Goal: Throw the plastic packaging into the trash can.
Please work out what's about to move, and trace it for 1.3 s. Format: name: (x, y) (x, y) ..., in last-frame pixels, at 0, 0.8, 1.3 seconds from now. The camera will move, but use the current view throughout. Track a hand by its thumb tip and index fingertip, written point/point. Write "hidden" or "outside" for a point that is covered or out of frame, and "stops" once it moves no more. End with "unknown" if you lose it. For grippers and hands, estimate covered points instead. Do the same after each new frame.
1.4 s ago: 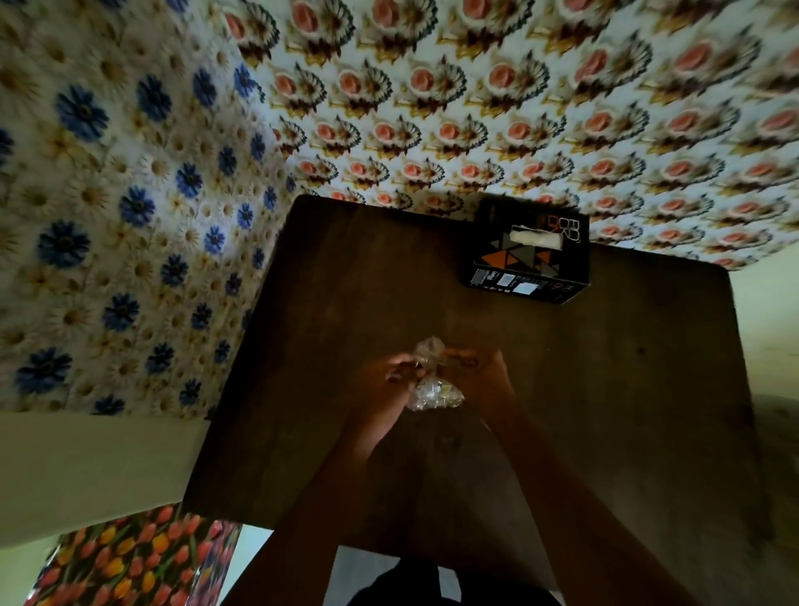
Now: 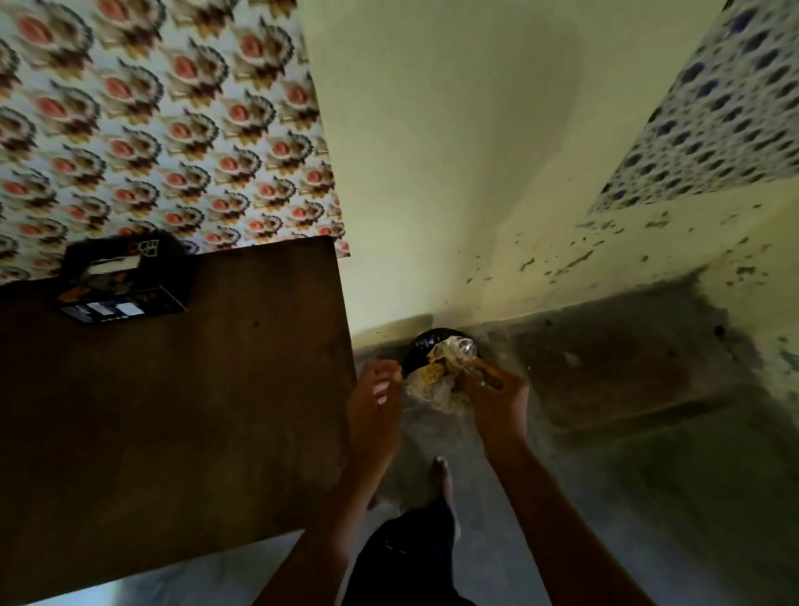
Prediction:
crumpled clear plastic packaging: (441, 374) (454, 350) (435, 369)
left hand: (397, 379)/(398, 368) (433, 354)/(428, 352) (425, 380)/(419, 375)
right hand: (454, 373)/(459, 364) (458, 345)/(460, 346) (444, 363)/(447, 366)

